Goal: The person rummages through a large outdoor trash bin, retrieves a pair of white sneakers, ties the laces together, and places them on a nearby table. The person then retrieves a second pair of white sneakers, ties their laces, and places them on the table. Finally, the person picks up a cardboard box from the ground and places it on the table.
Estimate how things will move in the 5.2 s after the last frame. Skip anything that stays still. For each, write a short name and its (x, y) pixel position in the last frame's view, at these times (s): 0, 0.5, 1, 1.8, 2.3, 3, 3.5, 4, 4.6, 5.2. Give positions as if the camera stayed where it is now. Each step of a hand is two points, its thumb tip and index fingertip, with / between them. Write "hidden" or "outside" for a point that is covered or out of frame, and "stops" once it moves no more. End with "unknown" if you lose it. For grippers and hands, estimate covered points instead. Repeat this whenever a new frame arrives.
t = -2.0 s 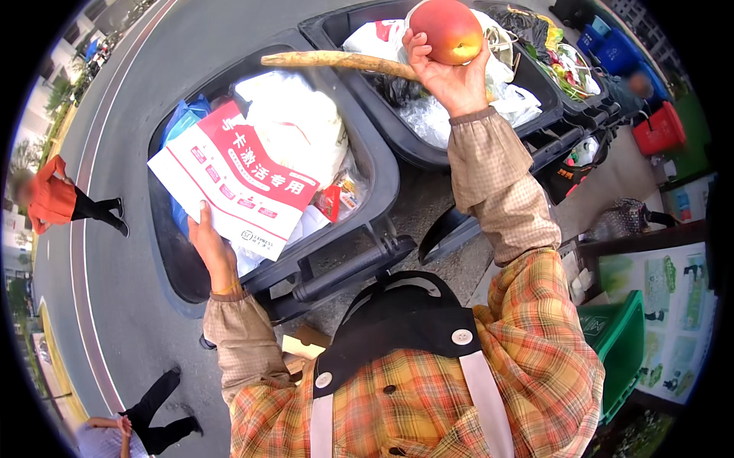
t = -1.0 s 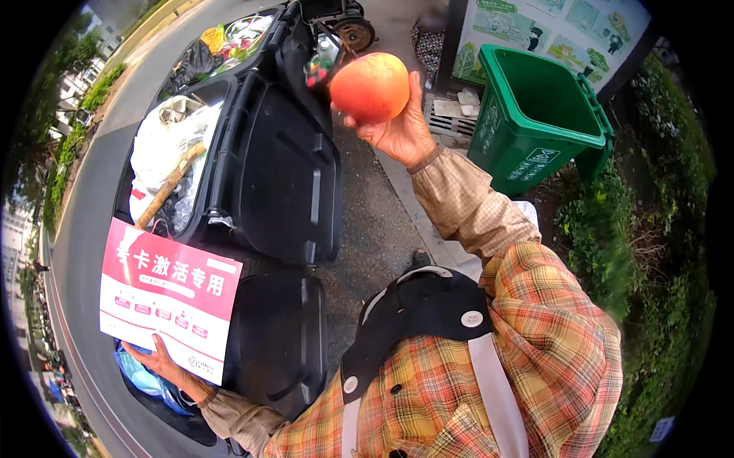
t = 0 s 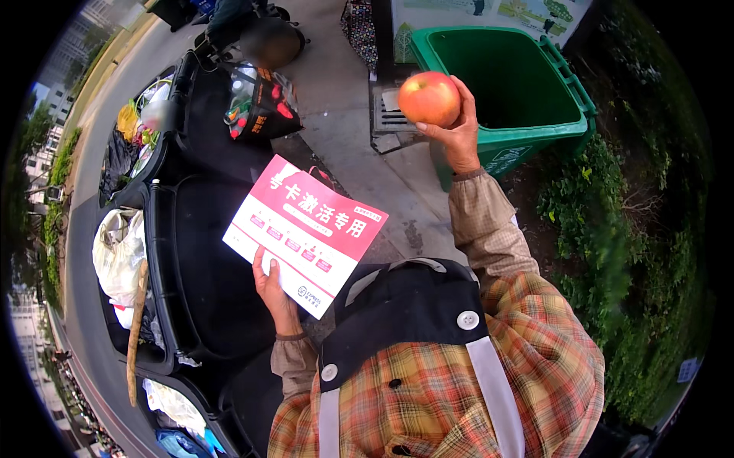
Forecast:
pink and white printed card: (305, 234) (286, 141) (299, 97) outside hidden hidden hidden hidden hidden hidden
white sneaker with brown laces: hidden hidden hidden hidden hidden hidden hidden (135, 269) (125, 279) (104, 251)
white plastic shopping bag: (120, 254) (120, 254) (120, 254) (120, 254) (120, 254) (120, 254) (120, 254) (123, 289) (115, 285) (117, 293)
left hand: (275, 260)/(265, 246) (263, 162)/(256, 151) (273, 123)/(276, 119) (282, 94)/(286, 97) (305, 129)/(304, 130) (342, 236)/(338, 238) (156, 271)/(152, 265) (133, 314)/(130, 314) (113, 300)/(104, 291) (106, 314)/(116, 317)
right hand: (419, 126)/(451, 81) (415, 69)/(431, 62) (321, 69)/(317, 80) (375, 1)/(372, 6) (315, 119)/(315, 122) (143, 195)/(145, 203) (147, 270)/(141, 275) (155, 275)/(150, 291) (134, 268)/(130, 261) (98, 238)/(98, 231)

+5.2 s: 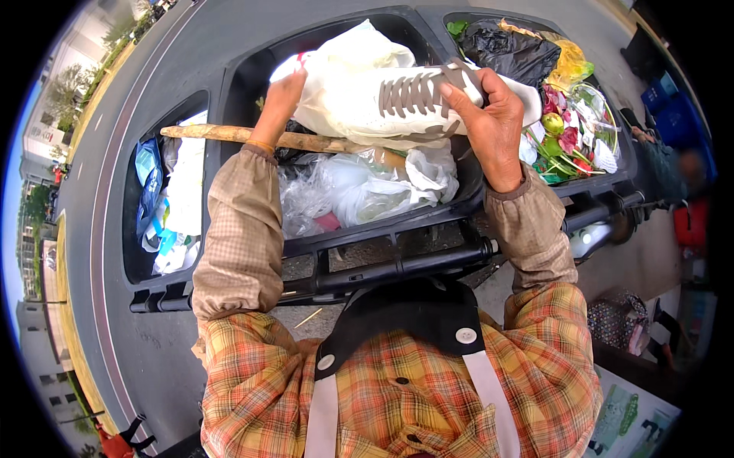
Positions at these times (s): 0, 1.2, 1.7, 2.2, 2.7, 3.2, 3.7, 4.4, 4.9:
white sneaker with brown laces: (419, 101) (514, 138) (525, 149) (527, 139) (527, 139) (527, 139) (527, 139) (534, 151) (530, 151)
white sneaker with brown laces: (379, 93) (379, 93) (379, 93) (431, 132) (386, 72) (421, 24) (559, 72) (466, 187) (458, 197)
white plastic shopping bag: (344, 71) (370, 86) (368, 83) (357, 85) (357, 93) (376, 82) stops
left hand: (303, 69)/(305, 77) (486, 150)/(518, 123) (352, 113)/(358, 103) (421, 139)/(411, 119) (346, 60)/(345, 53) outside (540, 19)/(540, 12) (462, 176)/(489, 167) (466, 162)/(480, 147)
right hand: (444, 90)/(455, 87) (556, 157)/(558, 142) (580, 180)/(579, 175) (450, 129)/(445, 124) (429, 145)/(427, 130) (518, 42)/outside (569, 123)/(599, 49) (555, 154)/(533, 139) (536, 153)/(534, 135)

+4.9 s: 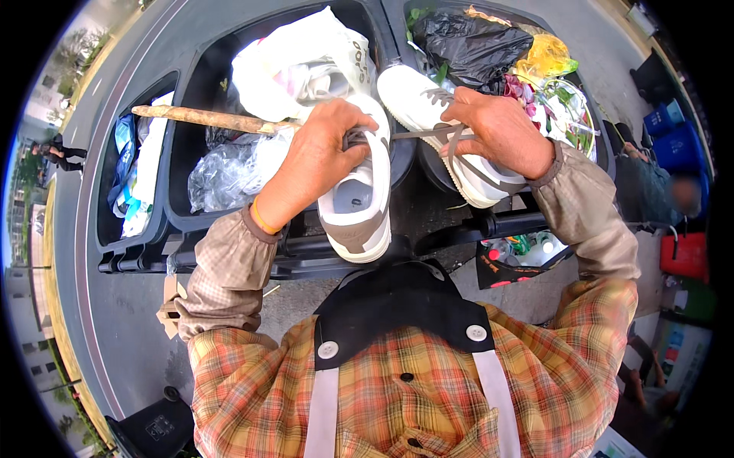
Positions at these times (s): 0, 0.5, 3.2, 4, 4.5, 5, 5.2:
white sneaker with brown laces: (447, 135) (475, 152) (559, 182) (572, 196) (479, 201) (469, 201) (458, 196)
white sneaker with brown laces: (356, 181) (398, 148) hidden hidden (398, 172) (387, 173) (392, 173)
left hand: (357, 145)/(372, 128) (408, 127)/(423, 117) unknown
right hand: (452, 137)/(451, 117) (518, 77)/(509, 105) (590, 213)/(584, 188) (588, 220)/(591, 199) (492, 241)/(479, 216) (462, 253)/(517, 202) (456, 234)/(502, 194)

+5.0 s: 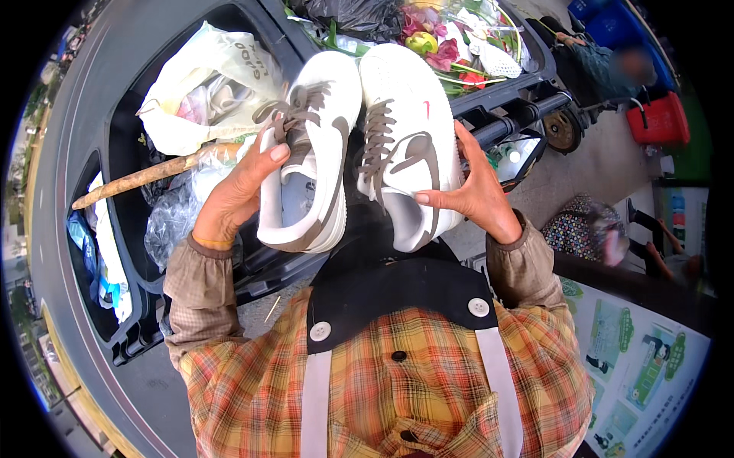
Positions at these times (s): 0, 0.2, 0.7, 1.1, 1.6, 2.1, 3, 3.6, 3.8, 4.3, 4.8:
white sneaker with brown laces: (407, 147) (395, 146) (381, 148) (433, 116) (405, 97) (399, 115) (408, 122) (401, 133) (403, 140) (409, 131) (399, 133)
white sneaker with brown laces: (310, 155) (316, 153) (309, 148) (294, 117) (292, 105) (320, 124) (323, 133) (323, 133) (323, 133) (324, 124) (321, 126)
left hand: (288, 147)/(296, 126) (296, 147)/(292, 120) (283, 163)/(282, 123) (292, 213)/(225, 113) (290, 193)/(239, 86) (309, 127)/(287, 86) (376, 137)/(378, 99) (408, 90)/(411, 94) (448, 103)/(420, 119) outside (316, 81)/(297, 79)
right hand: (419, 201)/(458, 127) (406, 184)/(439, 126) (376, 193)/(407, 128) (462, 183)/(414, 116) (445, 145)/(403, 97) (441, 105)/(437, 68) (436, 120)/(449, 118) (445, 90)/(435, 90) (475, 58)/(457, 42) (396, 61)/(363, 76) (419, 45)/(410, 60)

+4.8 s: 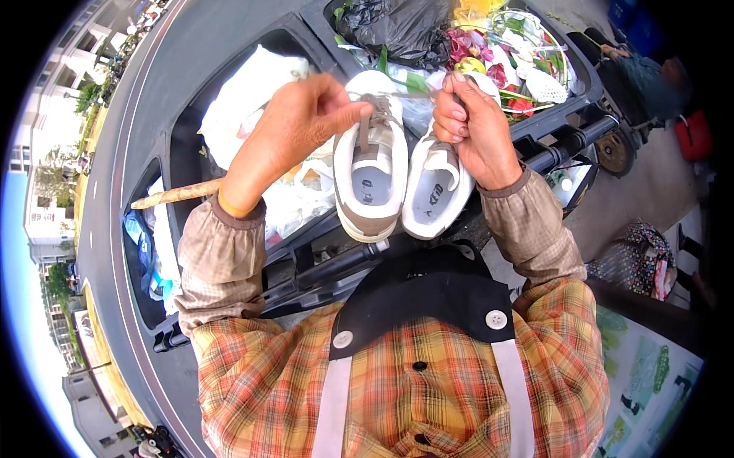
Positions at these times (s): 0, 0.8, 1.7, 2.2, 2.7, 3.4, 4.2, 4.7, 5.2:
white sneaker with brown laces: (370, 155) (370, 167) (372, 162) (364, 160) (378, 159) (375, 159) (366, 171) (374, 155) (372, 164)
left hand: (360, 115)/(343, 112) (350, 130)/(351, 134) (360, 103)/(359, 101) (161, 47)/(188, 16) (373, 123)/(369, 109) (357, 145)/(343, 119) (501, 70)/(458, 88) (423, 8)/(414, 43) (381, 21)/(385, 47)
right hand: (457, 75)/(449, 91) (376, 104)/(378, 113) (385, 108)/(386, 110) (374, 122)/(374, 124) (394, 111)/(393, 124) (422, 63)/(401, 70) outside (430, 98)/(418, 92) (444, 80)/(432, 58)

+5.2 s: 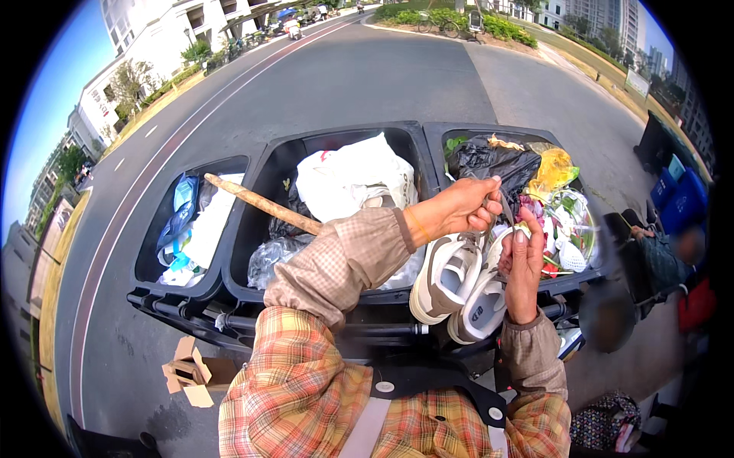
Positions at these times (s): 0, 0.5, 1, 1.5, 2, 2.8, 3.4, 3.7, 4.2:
white sneaker with brown laces: (487, 289) (486, 293) (478, 300) (496, 289) (495, 290) (496, 287) (497, 293) stops
left hand: (499, 178)/(495, 197) (502, 175)/(507, 192) (575, 290)/(602, 263) (474, 227)/(474, 231) (497, 243)/(505, 250) (484, 222)/(474, 217) (498, 195)/(486, 214) (487, 263)/(482, 258) (495, 255)/(500, 233)
right hand: (521, 232)/(517, 216) (489, 243)/(496, 226) (497, 228)/(487, 230) (503, 228)/(493, 230) (513, 257)/(501, 245) (513, 274)/(518, 268) (488, 255)/(495, 247) (501, 244)/(508, 241) (508, 259)/(500, 243)

